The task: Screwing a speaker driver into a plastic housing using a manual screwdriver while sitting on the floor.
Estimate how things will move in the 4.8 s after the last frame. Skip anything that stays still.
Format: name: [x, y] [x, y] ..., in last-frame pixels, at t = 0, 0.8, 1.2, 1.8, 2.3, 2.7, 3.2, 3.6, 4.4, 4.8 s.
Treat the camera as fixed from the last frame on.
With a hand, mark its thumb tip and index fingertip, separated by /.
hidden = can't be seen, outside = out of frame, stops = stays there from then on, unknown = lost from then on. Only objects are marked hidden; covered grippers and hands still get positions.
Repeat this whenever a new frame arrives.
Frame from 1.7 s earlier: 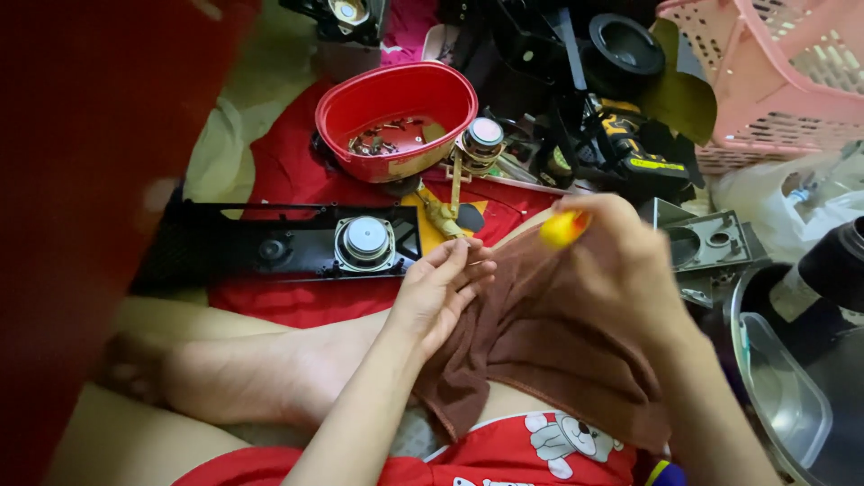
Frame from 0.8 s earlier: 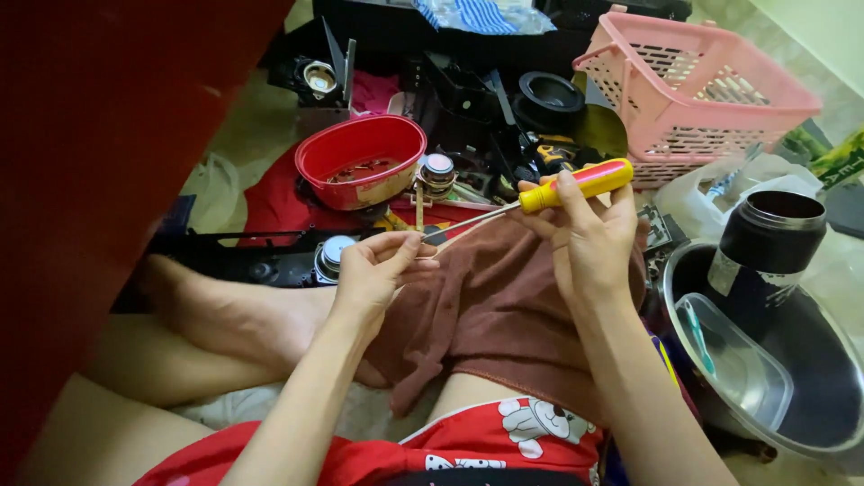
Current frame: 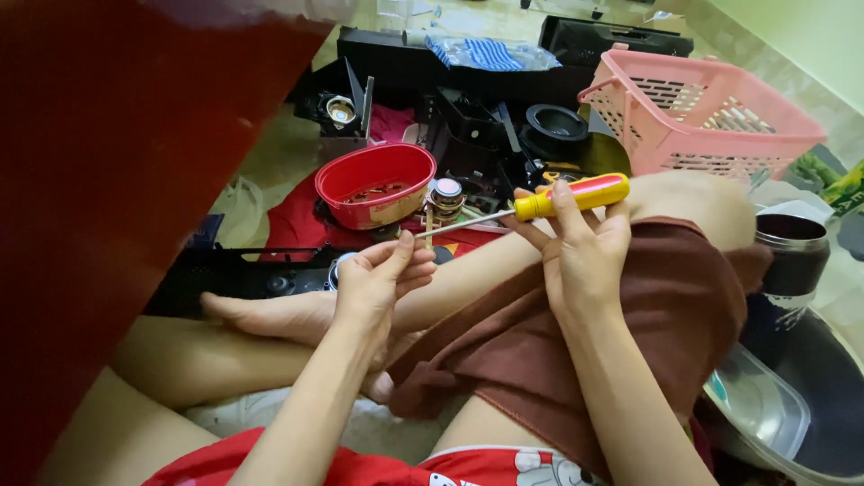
yellow and red screwdriver: [543, 204] [542, 211] [536, 208] [528, 218] [532, 224] [531, 231] [520, 231] [501, 233] [476, 223] [480, 236]
left hand: [407, 234]/[419, 246] [411, 247]/[413, 248] [403, 247]/[408, 247] [404, 256]/[405, 254] [408, 256]/[407, 252] [412, 262]/[407, 252] [404, 260]/[402, 256] [398, 269]/[398, 270] [400, 284]/[401, 281] [389, 274]/[390, 270]
right hand: [562, 179]/[598, 171] [556, 188]/[595, 176] [551, 187]/[587, 175] [543, 196]/[571, 187] [547, 201]/[570, 195] [547, 209]/[570, 203] [532, 213]/[558, 209] [512, 219]/[535, 212] [481, 213]/[500, 194] [489, 227]/[501, 216]

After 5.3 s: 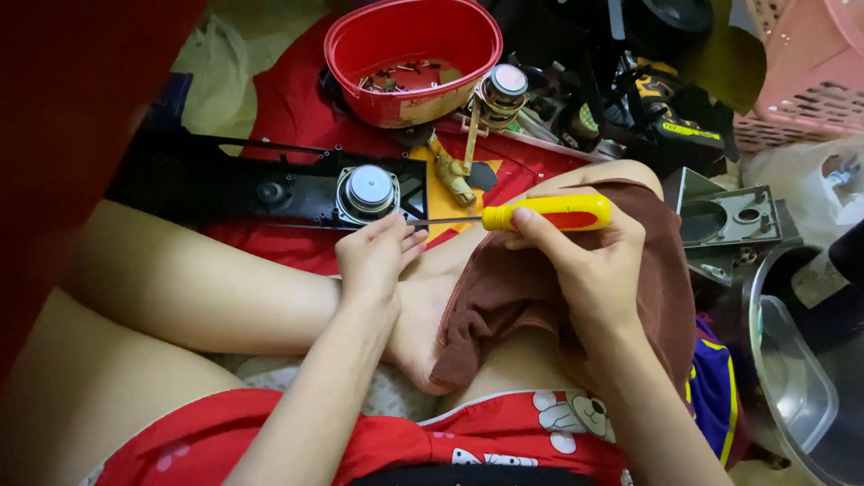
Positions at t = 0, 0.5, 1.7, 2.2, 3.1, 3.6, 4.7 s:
yellow and red screwdriver: [513, 216] [504, 219] [450, 205] [535, 203] [543, 206] [506, 175] [461, 175]
left hand: [399, 219]/[394, 216] [400, 217]/[391, 211] [324, 245]/[313, 230] [364, 209]/[345, 210] [363, 205]/[362, 209] [362, 205]/[363, 205] [372, 210]/[371, 207]
right hand: [511, 214]/[529, 201] [498, 218]/[515, 203] [442, 200]/[463, 189] [552, 194]/[575, 195] [559, 198]/[575, 201] [518, 168]/[538, 161] [455, 170]/[470, 146]

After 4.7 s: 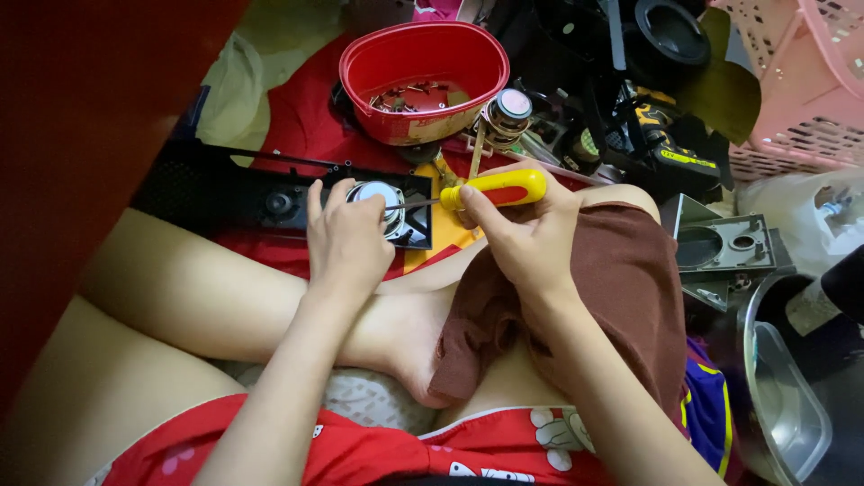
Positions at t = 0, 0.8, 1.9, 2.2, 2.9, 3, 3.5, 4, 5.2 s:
yellow and red screwdriver: [470, 194] [557, 183] [545, 217] [549, 219] [546, 222] [546, 223] [549, 219] [550, 219] [538, 230]
left hand: [379, 224]/[378, 221] [379, 232]/[380, 219] [408, 221]/[410, 208] [404, 213]/[407, 205] [406, 219]/[408, 212] [409, 220]/[410, 215] [406, 216]/[410, 211] [398, 212]/[405, 210] [395, 220]/[399, 215]
right hand: [464, 189]/[479, 167] [561, 177]/[584, 164] [569, 206]/[586, 197] [572, 207]/[591, 200] [565, 212]/[583, 196] [567, 212]/[581, 196] [568, 206]/[581, 203] [572, 204]/[587, 204] [543, 215]/[563, 231]

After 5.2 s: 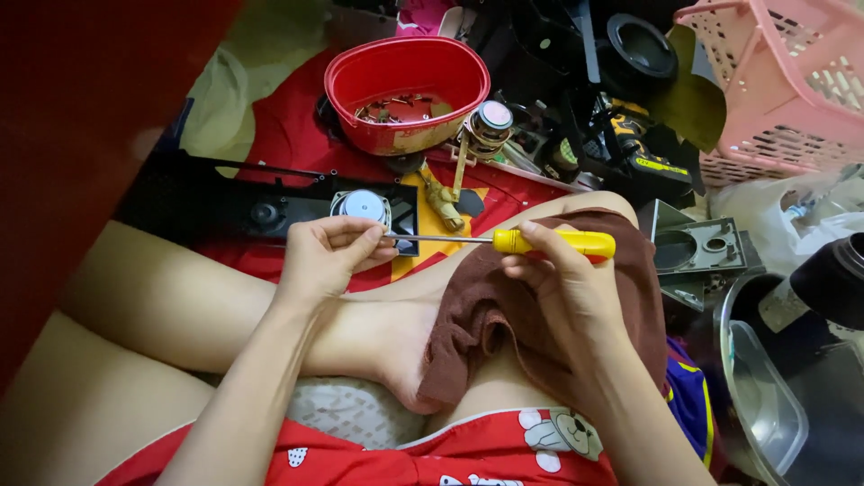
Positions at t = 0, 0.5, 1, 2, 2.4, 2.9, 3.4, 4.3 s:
yellow and red screwdriver: [518, 240] [509, 241] [469, 225] [436, 223] [425, 225] [439, 224] [423, 226] [440, 230]
long black plastic speaker housing: [265, 208] [265, 208] [257, 202] [245, 211] [246, 213] [245, 212] [247, 212] [252, 212]
left hand: [378, 231]/[382, 226] [346, 224]/[358, 225] [313, 257]/[314, 227] [315, 238]/[324, 237] [318, 239]/[325, 237] [315, 240]/[318, 225] [316, 240]/[321, 234] [324, 250]/[329, 241]
right hand: [523, 226]/[542, 241] [513, 222]/[532, 232] [466, 207]/[498, 209] [428, 211]/[446, 216] [416, 213]/[436, 217] [435, 212]/[454, 218] [410, 214]/[428, 221] [432, 223]/[450, 230]

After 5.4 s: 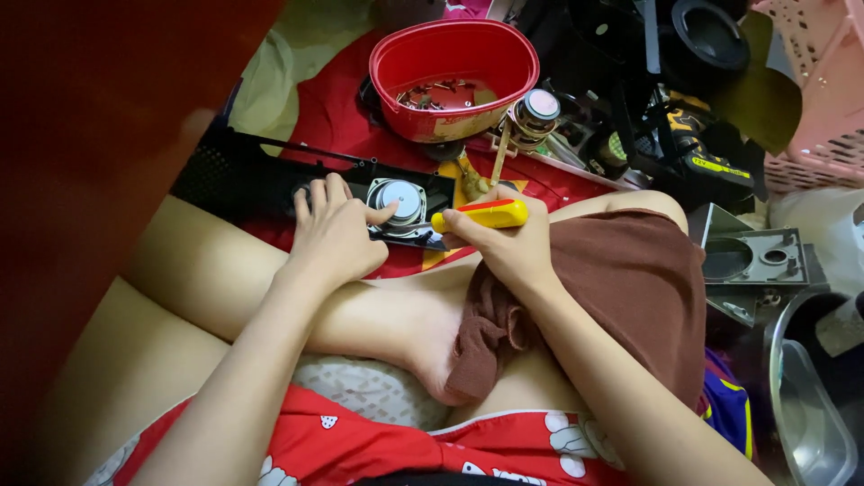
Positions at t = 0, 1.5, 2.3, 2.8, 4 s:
yellow and red screwdriver: [462, 219] [562, 241] [560, 242] [567, 242] [666, 294]
long black plastic speaker housing: [289, 189] [289, 190] [289, 192] [291, 192] [318, 171]
left hand: [368, 242]/[391, 207] [375, 230]/[364, 213] [378, 224]/[359, 211] [362, 212]/[358, 211] [332, 194]/[312, 188]
right hand: [439, 221]/[457, 215] [574, 227]/[589, 250] [572, 229]/[588, 251] [582, 227]/[596, 253] [679, 272]/[685, 309]

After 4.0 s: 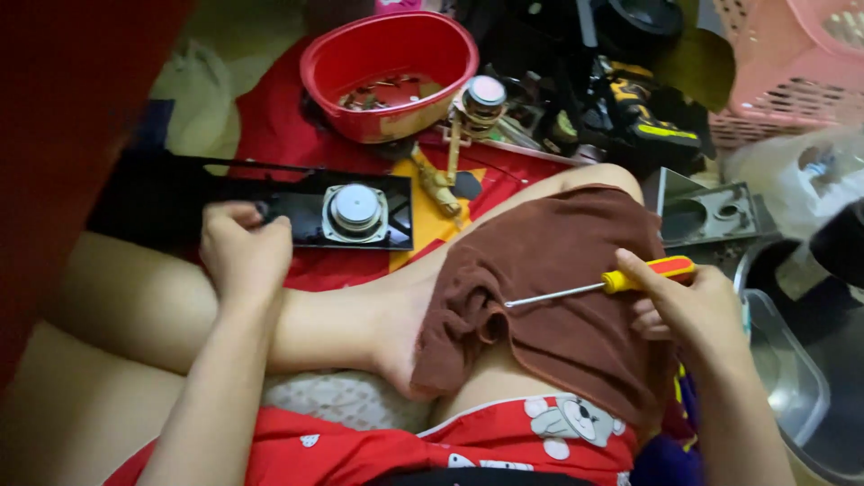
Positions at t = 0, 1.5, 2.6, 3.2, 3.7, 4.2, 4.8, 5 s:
yellow and red screwdriver: [621, 279] [548, 259] [639, 312] [627, 293] [596, 236] [635, 226] [565, 238] [565, 236]
long black plastic speaker housing: [257, 200] [233, 177] [413, 204] [368, 229] [363, 261] [360, 285] [349, 300] [349, 300]
silver square-framed speaker driver: [355, 212] [340, 178] [563, 244] [541, 245] [504, 258] [502, 274] stops
brown towel: [547, 290] [547, 290] [547, 290] [392, 331] [447, 374] stops
left hand: [274, 221]/[253, 217] [244, 216]/[212, 214] [464, 309]/[405, 246] [129, 319]/[115, 311] [315, 316]/[322, 237] [437, 345]/[423, 222] [427, 348]/[416, 225] [427, 348]/[417, 224]
right hand: [630, 256]/[641, 291] [495, 297]/[504, 268] [621, 254]/[605, 275] [604, 244]/[582, 278] [562, 258]/[577, 278] [580, 264]/[587, 248] [494, 311]/[525, 252] [496, 308]/[524, 251]

